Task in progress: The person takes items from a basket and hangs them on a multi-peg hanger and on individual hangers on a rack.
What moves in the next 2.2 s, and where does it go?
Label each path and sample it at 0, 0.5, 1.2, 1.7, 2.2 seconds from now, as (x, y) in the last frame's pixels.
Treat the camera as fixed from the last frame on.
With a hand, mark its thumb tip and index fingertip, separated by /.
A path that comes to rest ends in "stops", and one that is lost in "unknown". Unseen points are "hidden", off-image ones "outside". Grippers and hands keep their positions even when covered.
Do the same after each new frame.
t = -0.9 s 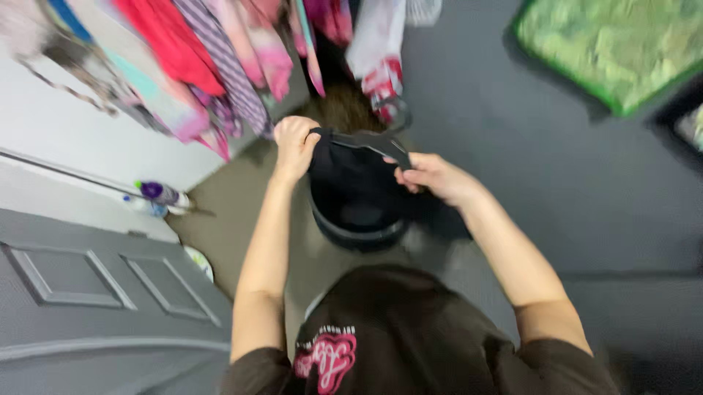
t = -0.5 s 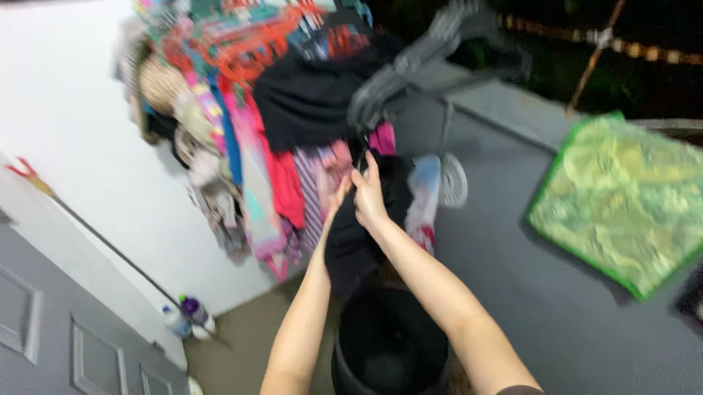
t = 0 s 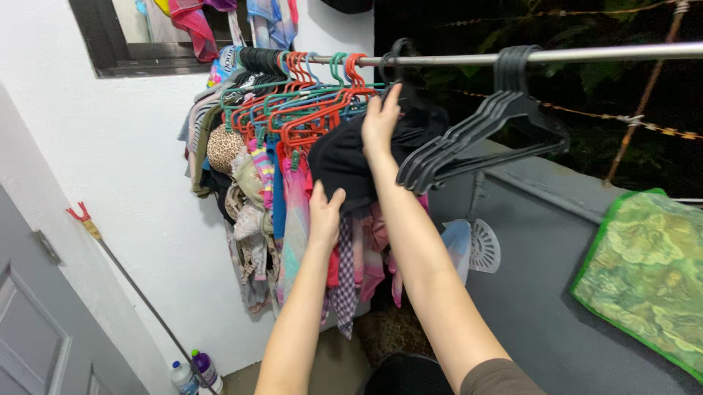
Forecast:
left hand: (341, 191)/(329, 171) (326, 203)/(326, 193) (405, 380)/(404, 372) outside (391, 391)/(394, 389)
right hand: (375, 100)/(398, 86) (376, 124)/(384, 107) outside/(463, 382) outside outside

